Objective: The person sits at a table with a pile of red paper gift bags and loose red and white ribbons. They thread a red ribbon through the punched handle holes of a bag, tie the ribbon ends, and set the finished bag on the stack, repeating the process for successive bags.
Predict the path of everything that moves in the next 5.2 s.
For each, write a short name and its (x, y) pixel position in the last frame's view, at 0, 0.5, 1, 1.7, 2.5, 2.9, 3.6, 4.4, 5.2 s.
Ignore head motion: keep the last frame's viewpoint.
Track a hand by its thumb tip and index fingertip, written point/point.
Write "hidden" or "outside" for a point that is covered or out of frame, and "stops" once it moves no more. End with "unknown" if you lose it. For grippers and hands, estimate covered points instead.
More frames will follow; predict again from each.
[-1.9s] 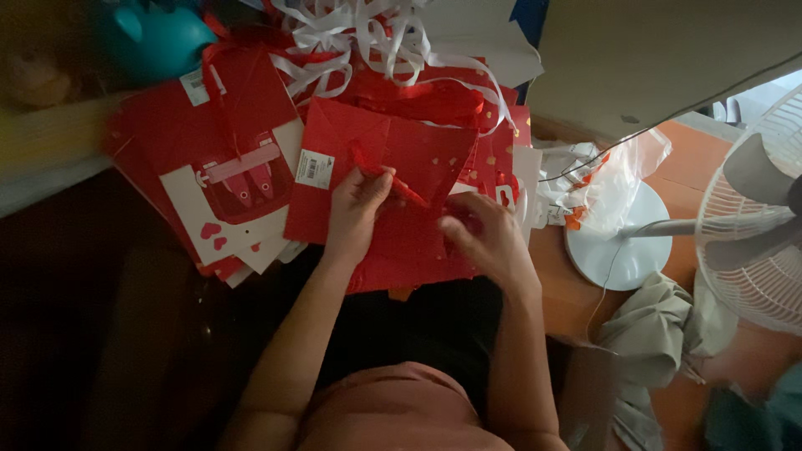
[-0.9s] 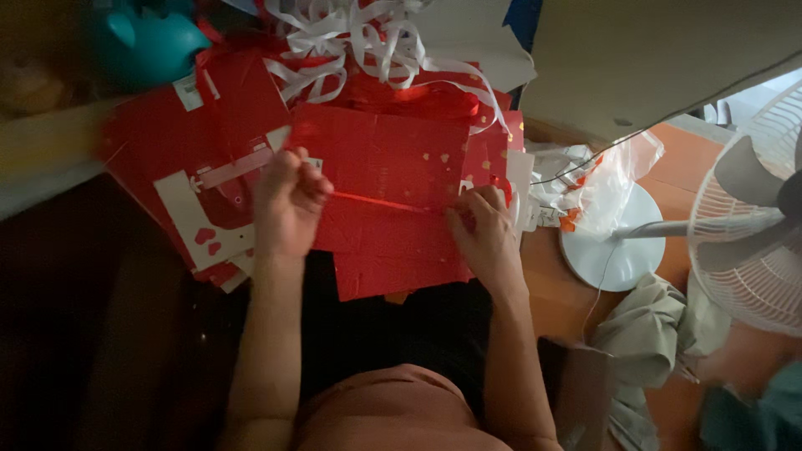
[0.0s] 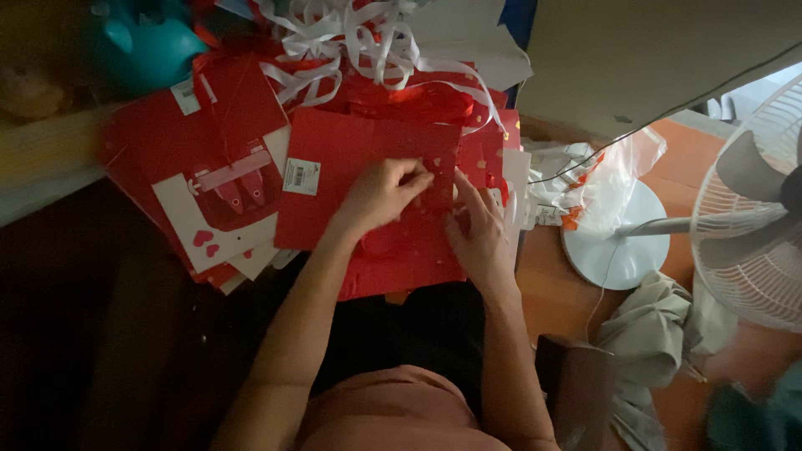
red ribbon: (376, 241) (369, 239) (376, 243) (384, 240) (406, 214) (427, 201) (453, 171) (487, 163) (486, 193)
left hand: (431, 178)/(427, 188) (427, 172)/(423, 188) (433, 174)/(423, 191) (449, 174)/(430, 179) (435, 167)/(422, 172) (435, 169)/(424, 173) (434, 169)/(423, 173) (435, 167)/(424, 175) (463, 210)/(431, 168)
right hand: (450, 218)/(458, 173) (447, 216)/(448, 168) (454, 213)/(444, 168) (448, 183)/(446, 175) (451, 178)/(454, 152) (464, 168)/(465, 161) (449, 178)/(456, 158) (509, 165)/(502, 161) (487, 194)/(493, 186)

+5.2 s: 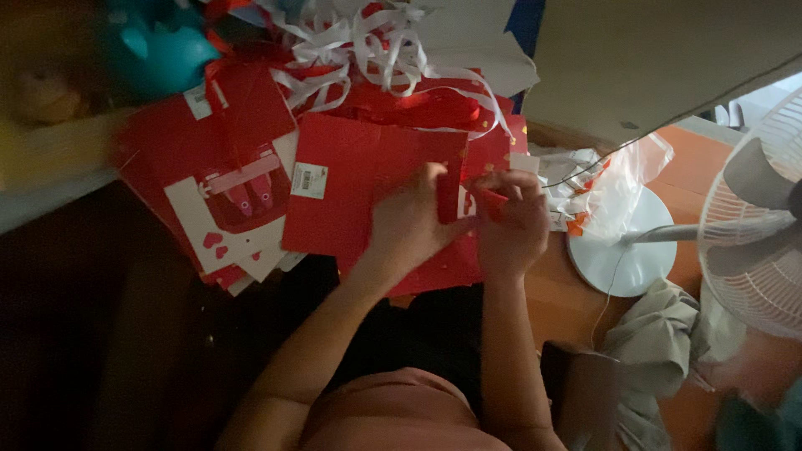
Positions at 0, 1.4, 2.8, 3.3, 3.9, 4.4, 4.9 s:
red gift bag with gold hearts: (373, 188) (358, 215) (359, 173) stops
red ribbon: (491, 198) (442, 205) hidden hidden hidden hidden hidden
red ribbon: hidden hidden (439, 109) (460, 114) (451, 151) (439, 134) (473, 160)
left hand: (469, 215)/(437, 173) (407, 235)/(417, 214) (446, 220)/(425, 159) (445, 216)/(425, 159) (448, 211)/(424, 155) (443, 208)/(421, 158) (439, 204)/(415, 171)
right hand: (493, 199)/(499, 191) (443, 234)/(465, 186) (473, 148)/(473, 128) (491, 140)/(494, 134) (474, 191)/(473, 178) (435, 161)/(443, 155) (505, 183)/(502, 169)

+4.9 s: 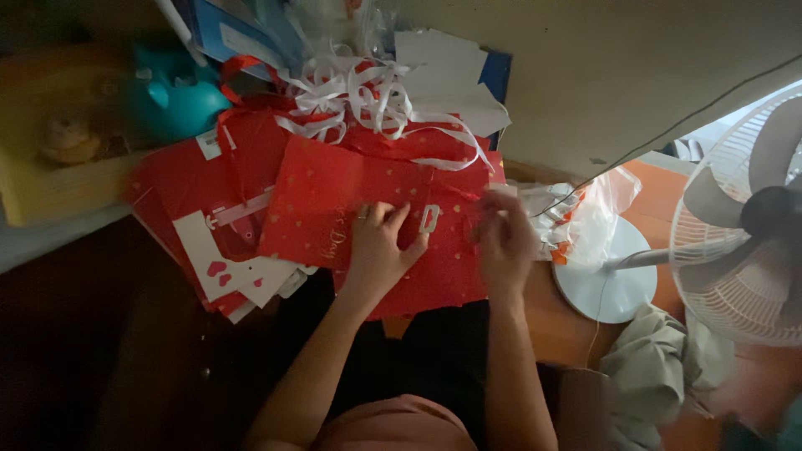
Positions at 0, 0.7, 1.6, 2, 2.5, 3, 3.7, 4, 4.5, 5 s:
red ribbon: (457, 192) (449, 198) (452, 203) (454, 206) (458, 206) (458, 208) (448, 213) (394, 217) (394, 223) (371, 216)
left hand: (429, 234)/(405, 204) (395, 228)/(390, 228) (404, 223)/(400, 224) (407, 227)/(401, 225) (398, 232)/(401, 228) (393, 221)/(397, 217) (397, 226)/(402, 216) (379, 211)/(387, 210) (400, 230)/(403, 218) (392, 220)/(393, 214)
right hand: (488, 212)/(484, 199) (411, 238)/(412, 227) stops

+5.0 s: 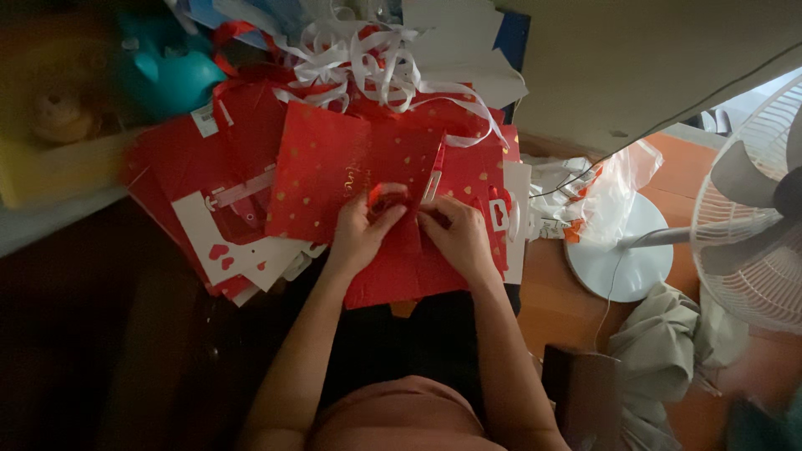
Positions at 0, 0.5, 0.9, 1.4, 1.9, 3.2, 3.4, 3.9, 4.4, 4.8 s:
red gift bag with gold hearts: (355, 179) (351, 180) (351, 180) (353, 182) (363, 184) (363, 190) stops
red ribbon: (377, 194) (358, 197) (370, 205) (377, 201) (339, 180) (399, 264) (399, 264) (394, 258) (398, 249) (399, 257)
left hand: (399, 199)/(400, 192) (355, 178)/(364, 176) (381, 194)/(394, 208) (364, 188)/(374, 185) (235, 127)/(244, 118) (422, 180)/(415, 185) (423, 180)/(417, 187) (428, 170)/(418, 186) (420, 164)/(419, 181) (425, 175)/(420, 188)
right hand: (420, 217)/(419, 204) (437, 212)/(436, 201) (420, 204)/(427, 179) (427, 197)/(429, 186) (443, 194)/(443, 195) (441, 207)/(442, 171) (440, 206)/(441, 173) (443, 201)/(435, 182) (452, 192)/(441, 183) (449, 192)/(442, 184)

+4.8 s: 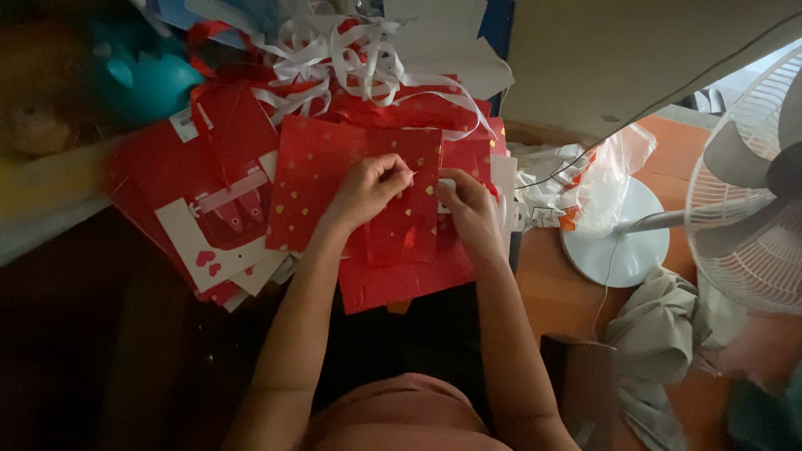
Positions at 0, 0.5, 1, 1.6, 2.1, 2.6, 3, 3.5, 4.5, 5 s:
red ribbon: (392, 254) (392, 256) (395, 242) (398, 235) (398, 234) (401, 228) (410, 221) (452, 172) (499, 152) (524, 181)
left hand: (415, 170)/(411, 183) (419, 177)/(413, 186) (422, 160)/(406, 183) (439, 160)/(415, 169) (440, 157)/(413, 168) (432, 151)/(415, 171) (431, 153)/(415, 175) (433, 152)/(415, 171) (430, 153)/(414, 174) (458, 214)/(427, 171)
right hand: (440, 186)/(433, 178) (440, 185)/(436, 166) (436, 186)/(428, 171) (437, 176)/(437, 167) (443, 175)/(444, 169) (430, 177)/(441, 148) (455, 170)/(455, 165) (456, 169)/(457, 164) (440, 178)/(439, 169) (509, 174)/(505, 147)

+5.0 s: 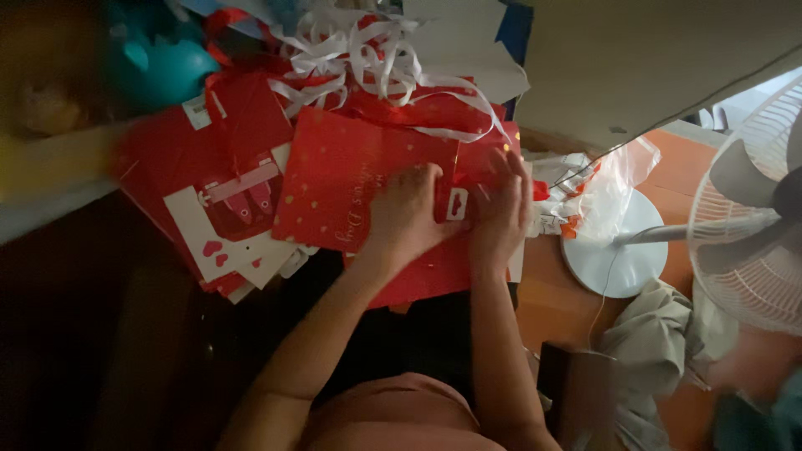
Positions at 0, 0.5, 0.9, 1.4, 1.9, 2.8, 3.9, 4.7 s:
red gift bag with gold hearts: (366, 185) (371, 185) (364, 198) (393, 210) (410, 199) (431, 195) (431, 212) (431, 212)
red ribbon: (533, 188) (508, 185) (483, 208) (470, 217) hidden hidden hidden hidden
red and white gift bag with pink satchel print: (228, 175) (228, 175) (228, 175) (228, 175) (228, 175) (233, 179) (281, 178) (278, 175)
white ribbon: (477, 103) (477, 103) (477, 103) (477, 103) (477, 103) (477, 103) (474, 102) (473, 123)
left hand: (464, 218)/(436, 172) (416, 202)/(406, 203) (420, 232)/(407, 235) (441, 244)/(427, 247) (503, 241)/(490, 199) (316, 258)/(289, 207) (358, 228)/(338, 198) (332, 239)/(323, 214)
right hand: (518, 180)/(515, 153) (468, 205)/(471, 166) (411, 239)/(404, 229) (430, 260)/(429, 247) (507, 204)/(507, 188) (408, 224)/(408, 187) (448, 148)/(450, 118) (458, 184)/(461, 176)

